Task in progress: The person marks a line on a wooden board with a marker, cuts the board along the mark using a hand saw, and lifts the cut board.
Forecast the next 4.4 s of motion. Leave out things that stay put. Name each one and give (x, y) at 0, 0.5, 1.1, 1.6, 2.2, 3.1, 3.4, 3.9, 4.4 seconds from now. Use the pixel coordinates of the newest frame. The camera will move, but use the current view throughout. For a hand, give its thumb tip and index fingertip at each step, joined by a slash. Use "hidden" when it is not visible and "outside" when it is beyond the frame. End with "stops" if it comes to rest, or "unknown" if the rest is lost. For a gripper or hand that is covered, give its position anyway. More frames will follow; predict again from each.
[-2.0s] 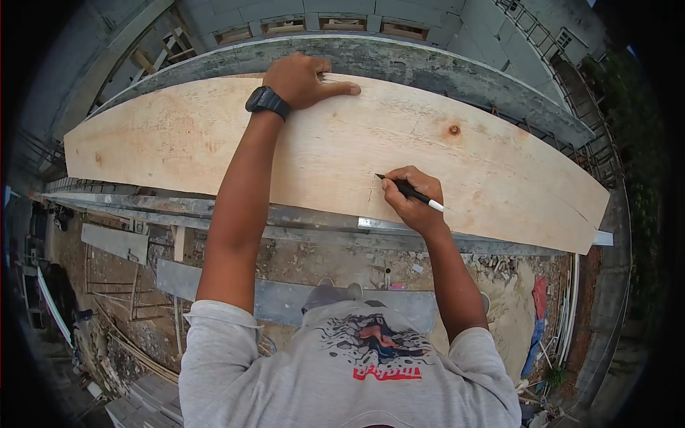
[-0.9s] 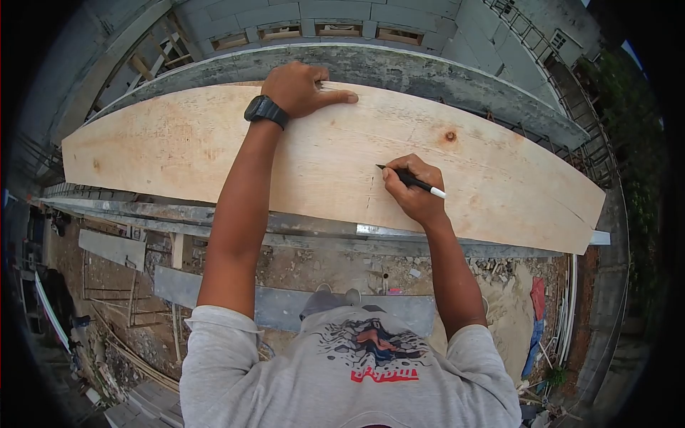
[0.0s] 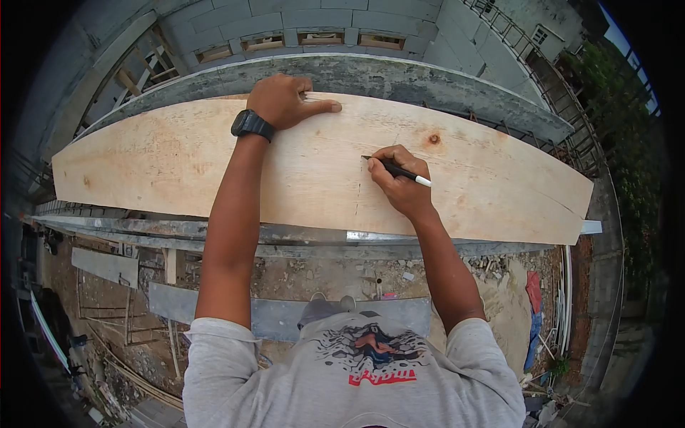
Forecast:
long plywood board: (319, 160) (319, 160) (322, 160) (313, 160) (315, 160) (217, 163) (180, 202) (174, 233) (169, 233)
black marker with white end: (398, 170) (400, 150) (406, 118) (586, 208) (615, 377) hidden hidden hidden hidden
left hand: (338, 112)/(299, 105) (339, 111)/(299, 103) (338, 111)/(295, 105) (337, 111)/(299, 102) (339, 113)/(302, 100) (320, 103)/(294, 103) (256, 166)/(239, 154) (235, 199)/(228, 191) (236, 204)/(229, 198)
right hand: (373, 163)/(377, 160) (375, 141)/(378, 141) (380, 107)/(382, 107) (554, 185)/(554, 151) (573, 411)/(620, 367) (397, 120)/(421, 100) (378, 142)/(392, 136) (247, 162)/(258, 160) (149, 207)/(165, 197)

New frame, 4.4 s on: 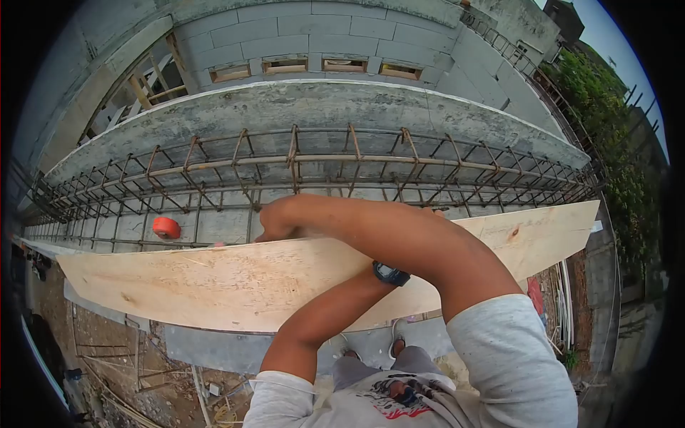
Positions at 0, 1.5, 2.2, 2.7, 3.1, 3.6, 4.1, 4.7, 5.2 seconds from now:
long plywood board: (321, 280) (399, 279) (404, 175) (472, 193) (469, 193) (470, 194) (483, 175) (424, 149) (294, 136)
hand saw with wooden handle: hidden (569, 167) (588, 163) (567, 239) (504, 214) (514, 218) (536, 233) (500, 200) (484, 212)
left hand: (456, 237)/(435, 231) (514, 235)/(471, 226) (536, 171)/(500, 142) (501, 149)/(463, 139) (496, 143)/(479, 130) (512, 153)/(492, 140) (537, 135)/(501, 128) (534, 134)/(492, 121) (515, 165)/(491, 116)
right hand: (264, 246)/(278, 232) (562, 210)/(567, 202) (574, 188)/(580, 182) (553, 287)/(557, 285) (499, 284)/(509, 269) (522, 274)/(531, 268) (554, 293)/(556, 285) (507, 226)/(515, 214) (480, 233)/(497, 215)

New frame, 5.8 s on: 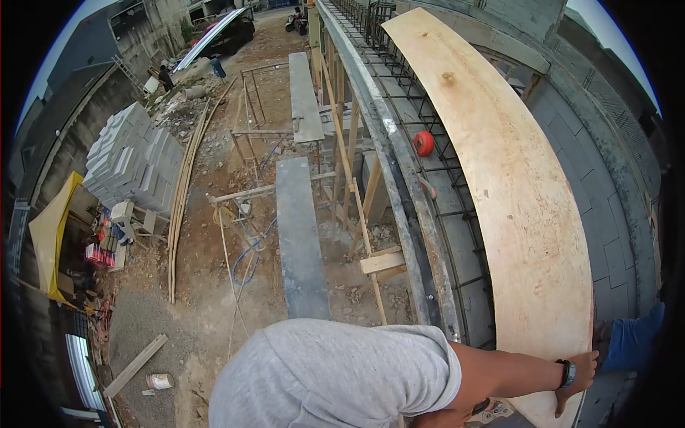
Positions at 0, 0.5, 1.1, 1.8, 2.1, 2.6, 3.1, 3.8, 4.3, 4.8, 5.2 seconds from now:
long plywood board: (535, 225) (531, 228) (537, 245) (540, 265) (541, 268) (546, 370) (553, 387) (572, 359) stops
hand saw with wooden handle: (499, 410) (520, 417) (543, 423) outside outside outside outside outside (550, 420) (542, 418) (540, 414)
left hand: (551, 416)/(580, 380) (568, 410)/(580, 382) (582, 390)/(578, 383) (582, 389)/(576, 380) (582, 390)/(577, 379) (589, 389)/(585, 381) (591, 409)/(588, 381) (613, 379)/(602, 358) (609, 381)/(603, 358) (604, 384)/(600, 358) (604, 385)/(599, 360)
right hand: (465, 394)/(494, 397) (482, 406)/(500, 409) outside outside (506, 427)/outside outside outside outside outside outside (496, 425)/outside

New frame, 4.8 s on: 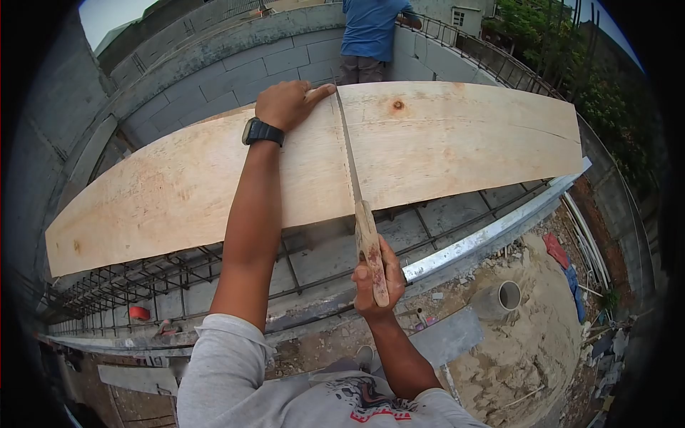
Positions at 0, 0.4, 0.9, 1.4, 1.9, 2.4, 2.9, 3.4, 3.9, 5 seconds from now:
left hand: (335, 88)/(304, 107) (336, 88)/(307, 107) (335, 88)/(307, 106) (332, 88)/(309, 104) (332, 89)/(309, 105) (332, 88)/(310, 105) (332, 87)/(309, 104) (332, 88)/(307, 103) (320, 78)/(305, 100) (332, 92)/(309, 101)
right hand: (361, 266)/(381, 237) (359, 268)/(376, 240) (361, 261)/(375, 234) (358, 272)/(373, 243) (358, 270)/(374, 243) (358, 272)/(374, 244) (355, 260)/(371, 233) (358, 278)/(376, 248) (363, 273)/(376, 246) (351, 278)/(373, 248)

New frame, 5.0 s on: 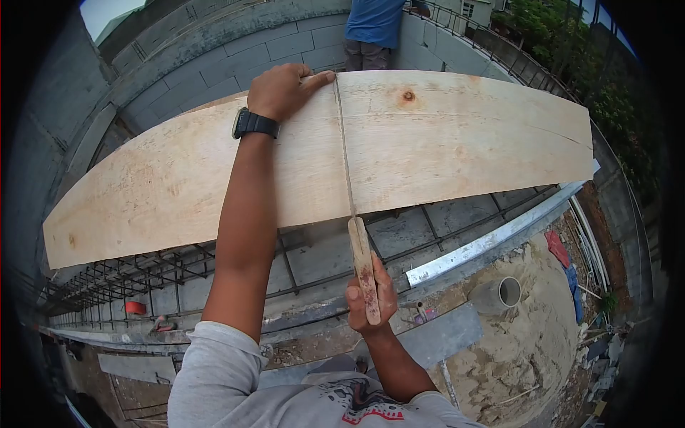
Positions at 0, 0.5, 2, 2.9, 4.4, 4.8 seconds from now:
long plywood board: (296, 151) (297, 155) (292, 155) (291, 155) (282, 158) (281, 158)
hand saw with wooden handle: (351, 200) (358, 207) (354, 223) (359, 175) (352, 205) (357, 193)
left hand: (335, 77)/(309, 87) (336, 78)/(309, 83) (322, 58)/(301, 80) (325, 64)/(301, 83) stops
right hand: (351, 287)/(376, 255) (360, 290)/(381, 256) (356, 300)/(378, 270) (356, 251)/(380, 220) (350, 279)/(377, 248) (358, 264)/(377, 238)

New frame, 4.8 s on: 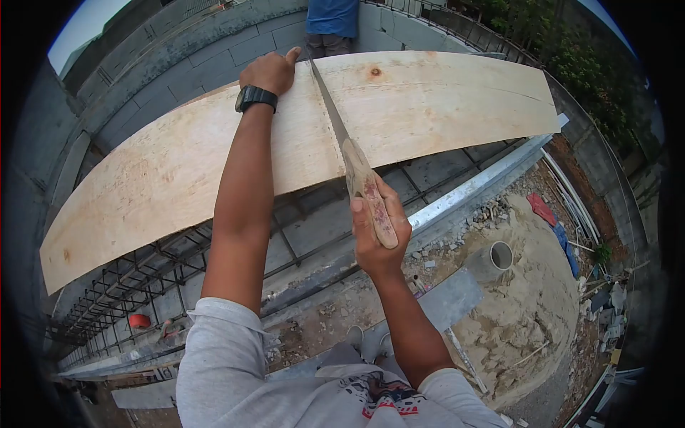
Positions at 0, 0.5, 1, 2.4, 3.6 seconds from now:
long plywood board: (270, 134) (269, 133) (270, 133) (83, 331) (83, 331)
hand saw with wooden handle: (345, 142) (332, 105) (341, 145) (339, 106) hidden
left hand: (300, 53)/(279, 71) (297, 49)/(277, 68) (299, 49)/(280, 71) (309, 277)/(285, 262) unknown
right hand: (355, 202)/(367, 181) (349, 170)/(357, 154) (352, 203)/(365, 180) (353, 138)/(354, 120) unknown

